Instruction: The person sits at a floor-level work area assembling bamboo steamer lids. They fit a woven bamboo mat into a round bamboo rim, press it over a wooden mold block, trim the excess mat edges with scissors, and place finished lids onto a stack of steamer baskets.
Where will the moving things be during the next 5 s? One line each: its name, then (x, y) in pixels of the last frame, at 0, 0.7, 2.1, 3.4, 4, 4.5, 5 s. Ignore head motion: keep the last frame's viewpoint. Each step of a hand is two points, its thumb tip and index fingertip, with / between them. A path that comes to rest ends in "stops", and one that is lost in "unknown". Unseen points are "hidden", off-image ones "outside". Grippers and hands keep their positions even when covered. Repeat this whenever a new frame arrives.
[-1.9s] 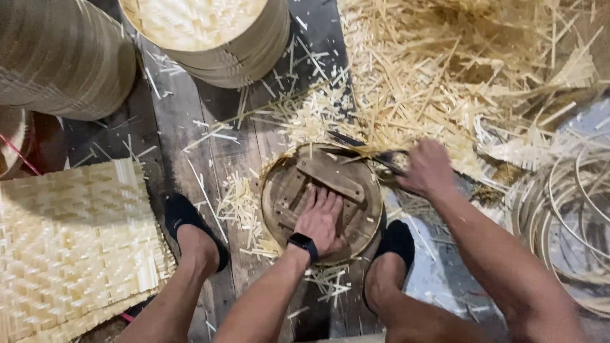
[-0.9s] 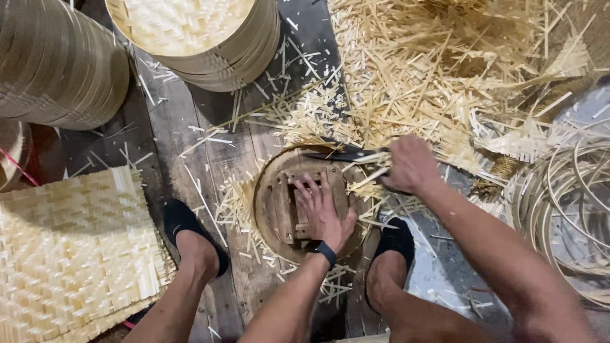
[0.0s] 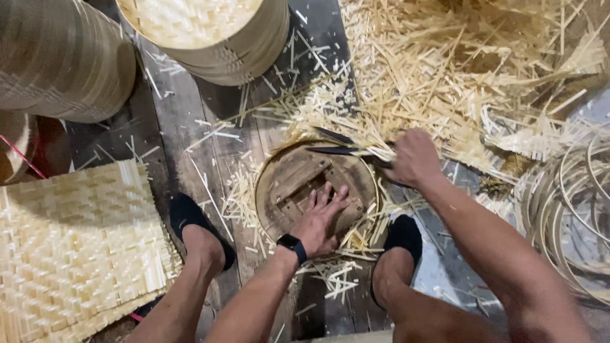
black scissors: (364, 151) (390, 155) (436, 146) stops
round wooden mold block: (316, 197) (320, 195) (328, 208) (326, 185) (307, 177) (400, 215) (362, 204)
round woven bamboo lid: (316, 197) (321, 195) (332, 206) (326, 187) (304, 190) (285, 168) (303, 176)
left hand: (334, 239)/(349, 199) (348, 227)/(331, 187) (326, 136)/(318, 135) (296, 242)/(294, 242) (283, 227)/(269, 221) (225, 180)/(221, 167) (231, 134)/(231, 138)
right hand: (389, 173)/(412, 153) (421, 172)/(421, 159) (402, 181)/(418, 172) (380, 211)/(382, 213) (332, 192)/(328, 176) (422, 176)/(385, 169) (387, 206)/(362, 214)

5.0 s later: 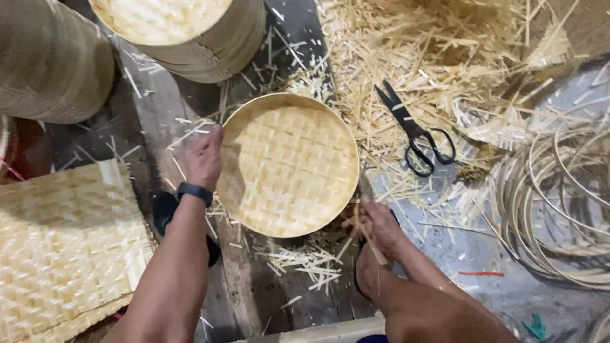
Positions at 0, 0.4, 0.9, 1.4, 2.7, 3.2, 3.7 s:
round wooden mold block: (347, 194) (323, 188) (296, 181) (296, 181) hidden hidden hidden
round woven bamboo lid: (287, 165) (295, 163) outside (158, 0) (173, 47) stops
woven bamboo mat: (65, 248) (65, 248) (65, 248) (65, 248) (281, 208) (291, 185) (278, 178)
left hand: (218, 127)/(218, 133) (357, 215)/(354, 183) (183, 47)/(201, 44) (186, 58)/(201, 51) (283, 284)/(297, 262) (250, 199)/(237, 198) (245, 201)/(228, 198)
right hand: (370, 194)/(347, 205) (408, 202)/(414, 193) (373, 226)/(372, 222) (368, 225)/(369, 221) (400, 169)/(381, 166) (351, 187)/(360, 187) (289, 212)/(288, 179)

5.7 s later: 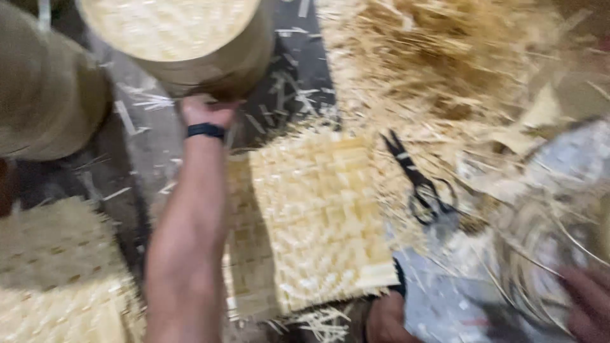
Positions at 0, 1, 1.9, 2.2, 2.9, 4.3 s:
round woven bamboo lid: (172, 21) hidden hidden hidden (157, 27) (157, 27)
woven bamboo mat: (310, 224) (310, 224) (310, 224) (310, 224) (299, 206) (283, 182)
round bamboo rim hoop: hidden (285, 213) (290, 208) (289, 212) (298, 213) (283, 184)
left hand: (191, 90)/(213, 81) (219, 212)/(214, 208) (229, 214)/(224, 212) (228, 215)/(224, 211) (285, 147)/(287, 150) (166, 205)/(172, 207)
right hand: (574, 265)/(567, 245) (345, 184)/(349, 172) (347, 194)/(354, 188) (348, 191)/(354, 185) (283, 285)/(279, 250) (417, 131)/(439, 139)

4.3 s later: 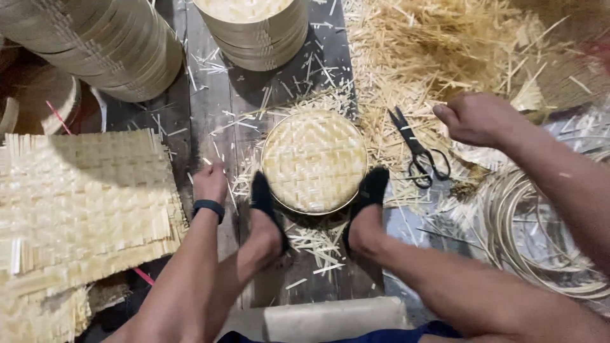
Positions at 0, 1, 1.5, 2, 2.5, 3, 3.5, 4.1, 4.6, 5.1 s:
black scissors: (417, 150) (417, 150) (423, 183) (379, 164) (381, 166) (392, 169) (389, 167) (378, 160) (364, 156) (366, 154)
round wooden mold block: hidden (328, 182) (322, 187) (320, 185) (321, 190) (322, 190) (321, 186) (326, 192) (324, 195) (324, 186)
woven bamboo mat: (315, 160) (328, 183) (322, 188) (319, 187) (321, 191) (321, 191) (321, 187) (325, 193) (324, 196) (323, 187)
round bamboo rim hoop: (315, 162) (328, 183) (322, 188) (319, 187) (321, 191) (321, 191) (321, 187) (325, 193) (324, 196) (323, 187)
left hand: (218, 162)/(220, 167) (258, 159)/(261, 178) (355, 172)/(310, 151) (354, 187)/(334, 152) (350, 204)/(341, 162) (336, 224)/(355, 184) (356, 212)/(335, 178) (350, 228)/(342, 188) (323, 227)/(341, 203) (355, 195)/(333, 161)
right hand: (436, 110)/(455, 123) (396, 168)/(382, 176) (422, 210)/(431, 211) (389, 185)/(409, 182) (397, 184)/(411, 177) (404, 182)/(417, 179) (406, 181)/(415, 181) (394, 181)/(411, 172) (385, 175)/(403, 163) (385, 173)/(402, 169)

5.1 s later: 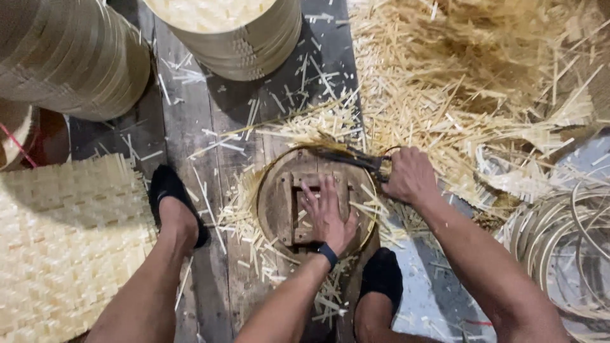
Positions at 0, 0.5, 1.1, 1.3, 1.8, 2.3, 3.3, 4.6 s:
black scissors: (364, 161) (371, 168) (391, 172) (379, 169) (373, 167) (369, 167) (435, 169) (435, 169)
left hand: (353, 211)/(327, 176) (342, 235)/(339, 185) (318, 235)/(344, 203) (356, 215)/(325, 187) (348, 242)/(336, 198) (329, 244)/(342, 212) (346, 150)/(337, 152) (295, 250)/(290, 246)
right hand: (387, 179)/(406, 175) (395, 182)/(408, 176) (407, 192)/(420, 180) (386, 188)/(411, 179) (393, 184)/(408, 170) (383, 184)/(407, 176) (369, 202)/(375, 207) (369, 228)/(374, 229)

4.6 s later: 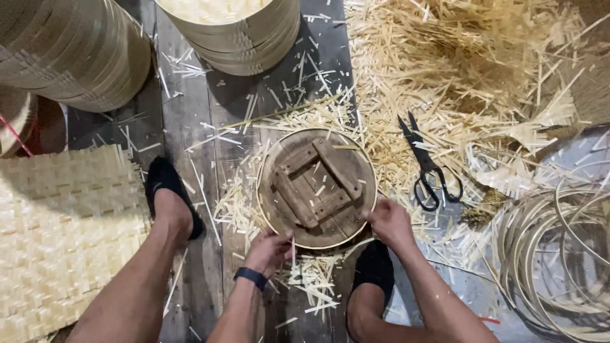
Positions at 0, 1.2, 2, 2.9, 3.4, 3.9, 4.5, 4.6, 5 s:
woven bamboo mat: (316, 188) (295, 174) (306, 23) (251, 2) (251, 2) (251, 2) hidden hidden hidden
round bamboo rim hoop: (316, 188) (295, 174) (306, 23) (251, 2) (251, 2) (251, 2) hidden hidden hidden
woven bamboo mat: (69, 233) (69, 233) (69, 233) (69, 233) (49, 231) outside (322, 184) (320, 186) (316, 171)
left hand: (290, 235)/(286, 232) (241, 126)/(245, 141) (276, 88)/(292, 79) (169, 143)/(129, 124) (22, 273)/outside outside (264, 215)/(248, 205) (262, 194)/(244, 188) (268, 191)/(262, 189)
right hand: (363, 216)/(368, 218) (391, 209)/(358, 212) (384, 233)/(368, 239) (387, 225)/(371, 233) (375, 219)/(366, 227) (395, 206)/(392, 198) (372, 196)/(382, 185) (372, 198)/(390, 185) (317, 209)/(318, 179)

